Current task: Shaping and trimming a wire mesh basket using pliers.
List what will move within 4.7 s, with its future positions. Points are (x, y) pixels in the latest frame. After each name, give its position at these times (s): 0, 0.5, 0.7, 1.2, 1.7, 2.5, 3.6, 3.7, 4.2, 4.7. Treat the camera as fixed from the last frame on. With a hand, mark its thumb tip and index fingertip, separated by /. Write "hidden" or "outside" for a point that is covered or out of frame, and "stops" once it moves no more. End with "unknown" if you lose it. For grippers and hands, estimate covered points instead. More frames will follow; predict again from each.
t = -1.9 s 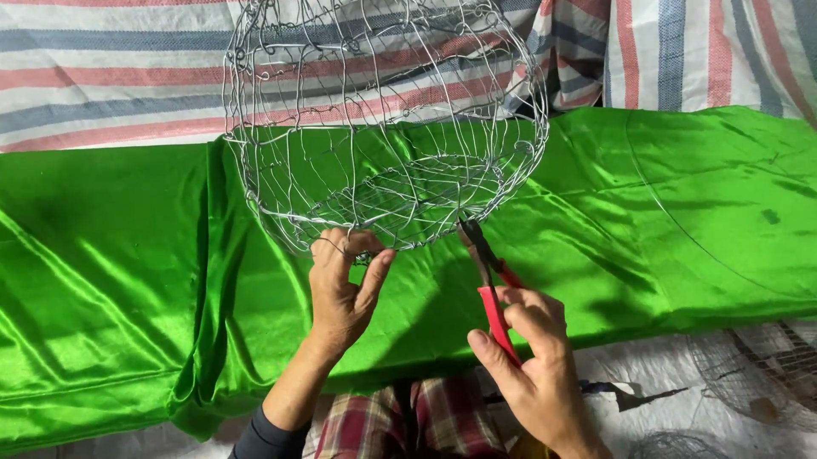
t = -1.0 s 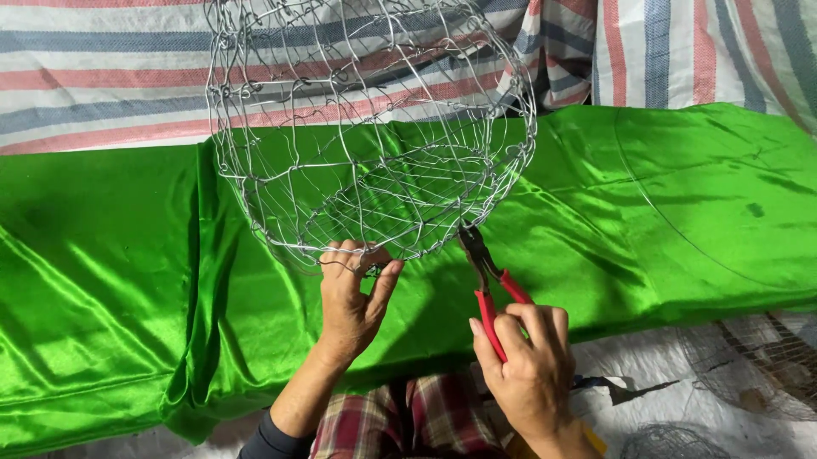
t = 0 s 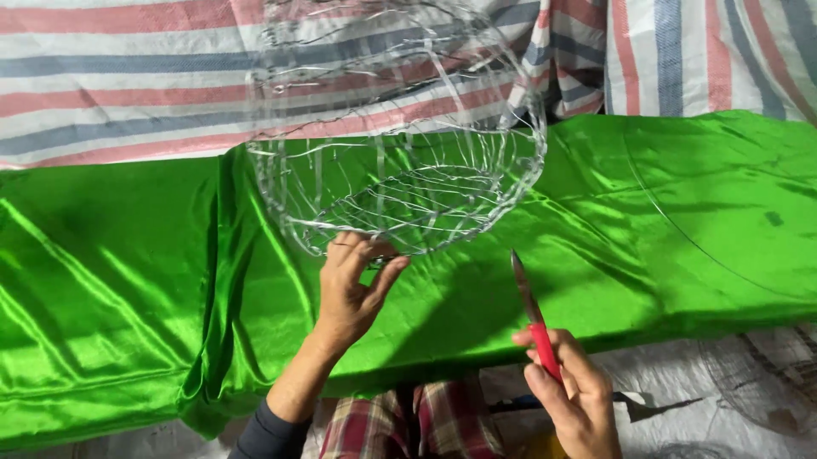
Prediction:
silver wire mesh basket: (396, 125) (426, 142) (440, 154) (464, 152) (443, 146) (468, 144) (460, 156) (462, 157) (457, 160) (472, 144)
red-handled pliers: (536, 321) (508, 348) (514, 354) (536, 340) (539, 310) (506, 342) (504, 338) (507, 338) (502, 342) (514, 331)
left hand: (407, 261)/(392, 252) (445, 289)/(432, 274) (436, 297)/(435, 284) (414, 332)/(399, 316) (361, 256)/(407, 256) (442, 244)/(450, 254) (453, 262)/(459, 262) (460, 268)/(464, 260) (468, 278)/(475, 270) (379, 296)/(336, 259)
right hand: (530, 375)/(523, 341) (516, 397)/(501, 385) (522, 397)/(509, 393) (555, 391)/(538, 398) (552, 358)/(537, 366) (513, 392)/(498, 369) (506, 377)/(496, 373) (506, 374)/(494, 364) (517, 376)/(511, 405) (535, 365)/(528, 389)

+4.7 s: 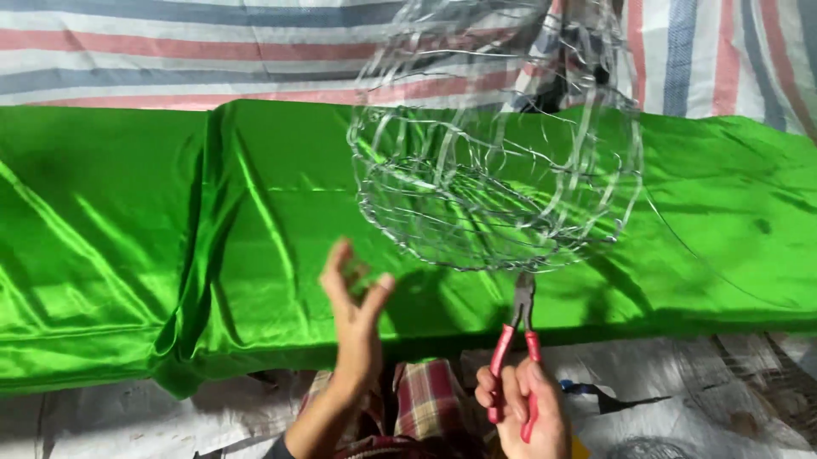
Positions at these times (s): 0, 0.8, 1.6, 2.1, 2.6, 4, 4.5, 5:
silver wire mesh basket: (498, 134) (540, 162) (440, 168) (430, 181) (434, 192) (458, 206) (442, 196) (440, 207)
red-handled pliers: (520, 333) (533, 350) (504, 359) (522, 403) (524, 405) (494, 392) (525, 390) (529, 397)
left hand: (389, 284)/(345, 240) (465, 206)/(441, 139) (387, 214)/(333, 157) (405, 258)/(347, 203) (426, 284)/(359, 226) (350, 304)/(347, 292) (340, 291)/(329, 281) (376, 232)/(380, 200)
right hand: (538, 369)/(528, 392) (529, 375)/(521, 350) (504, 397)/(493, 383) (514, 428)/(518, 430) (510, 438)/(501, 431) (487, 434)/(490, 436) (512, 433)/(514, 424) (519, 437)/(513, 423)

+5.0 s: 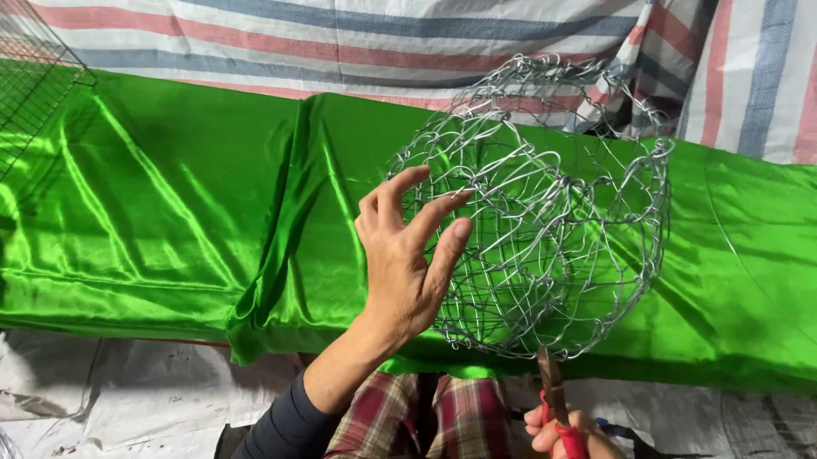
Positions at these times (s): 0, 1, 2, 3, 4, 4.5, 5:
silver wire mesh basket: (531, 208) (517, 225) (537, 179) (542, 159) (520, 162) (527, 171) (527, 184)
red-handled pliers: (555, 409) (590, 414) (544, 399) (575, 364) (618, 351) (575, 383) (559, 377)
left hand: (469, 225)/(469, 196) (417, 314)/(392, 266) (459, 259)/(435, 240) (467, 232)/(433, 245) (409, 232)/(383, 243) (419, 257)/(391, 262) (427, 282)/(396, 282)
right hand: (542, 447)/(536, 434) (571, 449)/(563, 439) (548, 450)/(538, 436) (589, 417)/(564, 415) (621, 406)/(616, 370) (615, 396)/(575, 407) (595, 433)/(571, 406)

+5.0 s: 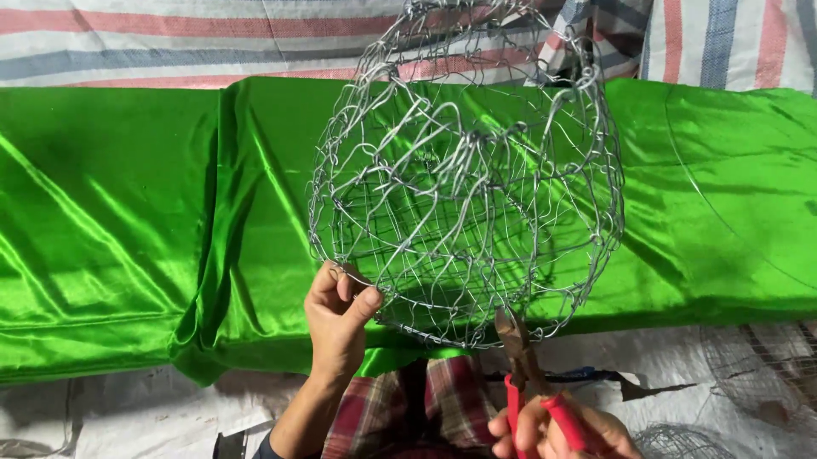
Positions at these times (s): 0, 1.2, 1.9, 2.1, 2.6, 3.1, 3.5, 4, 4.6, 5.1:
silver wire mesh basket: (467, 176) (502, 199) (479, 192) (477, 192) (450, 190) (447, 201) (470, 213) (433, 233) (398, 252) (431, 308)
red-handled pliers: (527, 384) (674, 349) (615, 289) (641, 291) (638, 228) (551, 162) (543, 160) (695, 263) (576, 415) (555, 404)
left hand: (378, 295)/(346, 300) (300, 230)/(305, 178) (321, 183)/(332, 166) (314, 198)/(322, 178) (287, 306)/(257, 253) (397, 440)/(328, 367) outside/(422, 374) (342, 409)/(318, 367) (295, 347)/(283, 312) (313, 303)/(300, 250)
right hand: (569, 442)/(542, 416) (680, 369)/(658, 366) (625, 308)/(622, 286) (643, 310)/(632, 286) (637, 243)/(632, 212) (568, 151)/(549, 133) (552, 150)/(539, 136) (711, 257)/(708, 234) outside/(562, 456) (545, 445)/(531, 420)

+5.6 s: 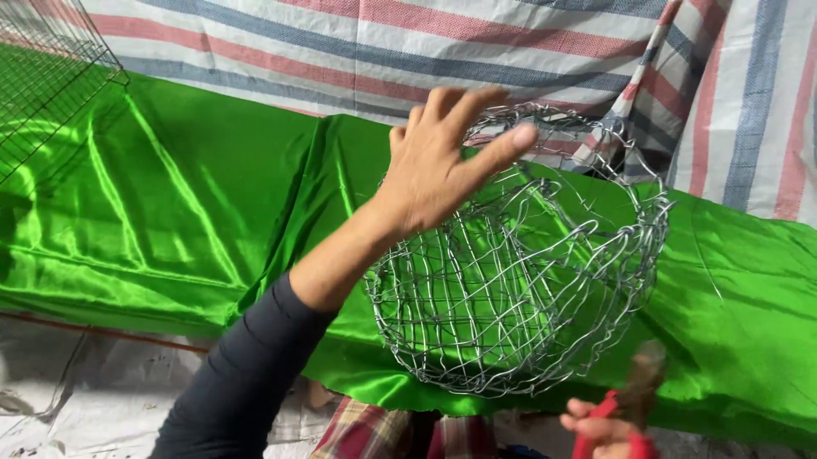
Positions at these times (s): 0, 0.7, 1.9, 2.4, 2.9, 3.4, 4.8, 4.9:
silver wire mesh basket: (517, 252) (549, 262) (524, 175) (510, 184) (520, 194) (468, 182) (457, 176) (461, 176)
red-handled pliers: (625, 411) (658, 374) (538, 355) (525, 381) (522, 389) (518, 393) (518, 385) (518, 383)
left hand: (520, 147)/(506, 97) (586, 93)/(568, 97) (514, 235)/(506, 238) (493, 281)/(488, 282) (490, 301)/(480, 295) (461, 290)/(427, 252) (459, 289)/(440, 267) (461, 290)/(442, 269)
right hand: (602, 450)/(619, 412) (616, 419)/(632, 414) (515, 408)/(523, 371) (509, 435)/(509, 394) (512, 437)/(508, 439) (523, 445)/(506, 443) (502, 430)/(507, 423) (500, 421)/(508, 413)

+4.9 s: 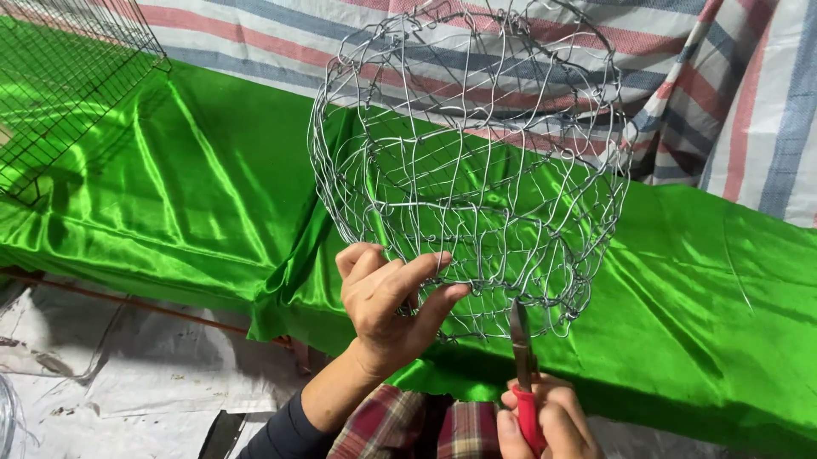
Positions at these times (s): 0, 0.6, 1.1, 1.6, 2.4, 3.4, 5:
silver wire mesh basket: (472, 166) (473, 162) (469, 160) (477, 165) (474, 159) (525, 146) (506, 132)
red-handled pliers: (523, 380) (537, 358) (539, 391) (600, 328) (592, 310) (640, 265) (519, 374)
left hand: (466, 280)/(448, 257) (470, 283)/(455, 265) (478, 272)/(463, 253) (485, 285)/(453, 261) (504, 299)/(459, 280) (477, 249)/(443, 206) (543, 272)/(518, 270)
right hand: (502, 417)/(511, 409) (514, 391)/(516, 389) (533, 428)/(527, 420) (568, 356)/(569, 339) (585, 325)/(574, 309) (592, 288)/(600, 285) (553, 410)/(506, 407)

